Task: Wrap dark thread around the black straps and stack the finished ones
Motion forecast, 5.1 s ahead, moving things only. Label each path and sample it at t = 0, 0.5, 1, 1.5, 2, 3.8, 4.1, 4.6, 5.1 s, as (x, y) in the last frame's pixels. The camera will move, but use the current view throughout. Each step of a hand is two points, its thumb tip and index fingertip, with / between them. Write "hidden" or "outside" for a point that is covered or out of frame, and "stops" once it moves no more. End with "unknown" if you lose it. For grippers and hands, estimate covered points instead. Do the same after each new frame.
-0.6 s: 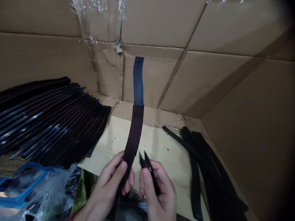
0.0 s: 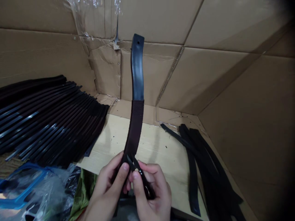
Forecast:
black thread snips: (137, 171) (140, 171) (137, 172) (138, 174) (158, 170) (161, 150) stops
black strap with brown thread wrapping: (133, 140) (136, 144) (131, 143) (133, 145) (72, 132) hidden hidden hidden hidden
curved black strap: (197, 155) (197, 155) (197, 155) (197, 155) (197, 155) (197, 154) (199, 156) (165, 163) (163, 181)
left hand: (130, 162)/(132, 153) (128, 169)/(124, 158) (129, 166)/(128, 156) (129, 171)/(125, 159) (79, 137)/(70, 146) unknown
right hand: (134, 171)/(136, 167) (135, 172)/(138, 169) (134, 174)/(135, 174) (134, 171)/(136, 171) (154, 170)/(156, 169) (192, 153)/(195, 151) (193, 156)/(195, 153) (166, 185)/(156, 191) (160, 177)/(149, 187)

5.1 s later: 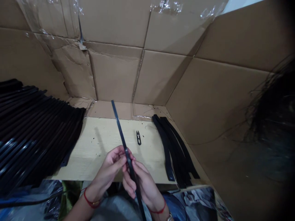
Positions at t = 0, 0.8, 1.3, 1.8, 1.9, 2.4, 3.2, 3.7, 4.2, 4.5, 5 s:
curved black strap: (128, 157) (109, 144) (120, 155) (121, 153) (120, 153) (116, 150) (146, 182) (147, 173) (144, 164) (139, 163) (116, 159)
length of dark thread: hidden hidden hidden outside outside (208, 204) (154, 203) (154, 200) (152, 196) (149, 195) (132, 155)
blue water jug: (175, 201) (175, 201) (175, 201) (175, 201) (175, 201) (175, 201) (175, 201) outside outside outside hidden
left hand: (128, 154)/(129, 150) (105, 143)/(105, 136) (113, 151)/(113, 143) (112, 152)/(111, 143) (112, 152)/(111, 142) (112, 149)/(113, 142) (152, 190)/(146, 176) (146, 178)/(141, 171) (141, 174)/(137, 167) (140, 173)/(136, 167) (126, 156)/(122, 153)
right hand: (131, 157)/(124, 169) outside unknown

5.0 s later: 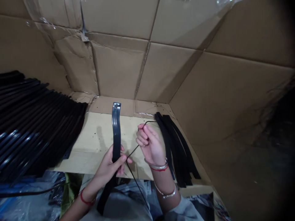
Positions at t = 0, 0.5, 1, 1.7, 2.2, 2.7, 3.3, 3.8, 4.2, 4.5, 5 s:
curved black strap: (116, 157) (112, 151) (114, 153) (116, 153) (113, 146) (123, 163) (105, 180) (97, 159) (107, 163) (106, 159) (85, 175)
length of dark thread: (133, 152) (140, 150) (135, 152) (141, 165) (137, 159) (134, 175) (133, 156) (121, 161) (131, 168) (129, 171) (126, 166)
left hand: (127, 153)/(123, 150) (116, 138)/(124, 142) (119, 138)/(126, 143) (120, 137)/(127, 149) (116, 135)/(119, 151) (124, 156)/(136, 167) (113, 179)/(116, 177) (104, 148)/(103, 154) (111, 154)/(108, 169) (109, 151)/(111, 162) (103, 172)/(103, 172)
right hand: (144, 126)/(139, 127) (127, 138)/(129, 142) (122, 125)/(124, 126) (124, 130)/(121, 135) (127, 136)/(128, 141) (123, 150)/(129, 149) (141, 151)/(144, 151) (127, 166)/(138, 173) (120, 151)/(129, 158) (113, 150)/(119, 156) (131, 176)/(132, 178)

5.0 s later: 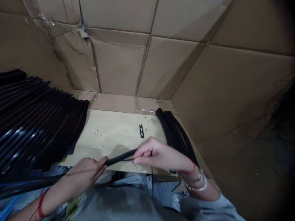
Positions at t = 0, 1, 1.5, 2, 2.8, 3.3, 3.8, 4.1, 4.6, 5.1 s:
curved black strap: (90, 169) (111, 165) (93, 164) (91, 172) (101, 162) (104, 160) (110, 157) (112, 158) (110, 155) (107, 153)
length of dark thread: (129, 160) (130, 169) (120, 161) (156, 171) (126, 177) (126, 168) (121, 158) (120, 151) (118, 145) (114, 145)
left hand: (107, 166)/(107, 166) (116, 156)/(117, 167) (113, 160)/(112, 161) (110, 165)/(108, 168) (112, 152)/(110, 160) (109, 151)/(109, 160) (117, 148)/(119, 149) (117, 150)/(118, 153) (116, 151)/(114, 145) (110, 150)/(112, 150)
right hand: (134, 169)/(135, 171) (115, 150)/(115, 151) (127, 162)/(131, 171) (139, 153)/(151, 165) (132, 191)/(138, 210) (134, 169)/(137, 186) (114, 162)/(121, 143) (119, 149)/(117, 152) (120, 144)/(121, 152) (116, 145)/(118, 151)

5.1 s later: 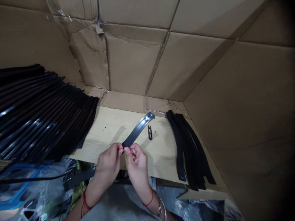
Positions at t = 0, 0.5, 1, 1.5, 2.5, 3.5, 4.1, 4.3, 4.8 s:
curved black strap: (116, 153) (118, 156) (121, 157) (121, 154) (125, 152) (121, 152) (124, 154) (122, 153) (125, 156)
length of dark thread: (124, 146) (126, 149) (128, 150) (125, 147) (130, 142) (128, 142) (130, 142) (128, 144) (143, 173)
left hand: (120, 150)/(122, 150) (121, 156)/(124, 152) (125, 157)/(127, 159) (122, 153)/(122, 151) (125, 144)/(128, 138) (125, 142)/(126, 151) (127, 140)/(129, 154) (124, 139)/(127, 154) (127, 142)/(127, 165)
right hand: (126, 146)/(128, 153) (130, 148)/(130, 152) (131, 148)/(133, 153) (128, 147)/(126, 151) (134, 145)/(131, 147) (131, 144)/(128, 144) (129, 142)/(127, 142) (127, 144)/(125, 144) (132, 147)/(126, 148)

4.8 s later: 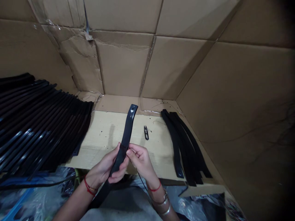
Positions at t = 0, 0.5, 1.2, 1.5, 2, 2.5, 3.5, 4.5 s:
curved black strap: (120, 158) (122, 162) (122, 155) (123, 154) (124, 157) (124, 155) (124, 162) (125, 154)
length of dark thread: (138, 173) (128, 149) (128, 146) (130, 146) stops
left hand: (122, 143)/(123, 166) (124, 148)/(129, 160) (126, 148)/(126, 156) (127, 147)/(127, 146) (126, 145)/(128, 151) (127, 145)/(129, 154) (127, 149)/(131, 163) (129, 152)/(130, 154)
right hand: (126, 149)/(121, 149) (130, 149)/(125, 149) (130, 146)/(129, 155) (132, 146)/(130, 154) (131, 149)/(126, 144) (129, 146)/(126, 144) (133, 148)/(130, 148) (133, 145)/(130, 145)

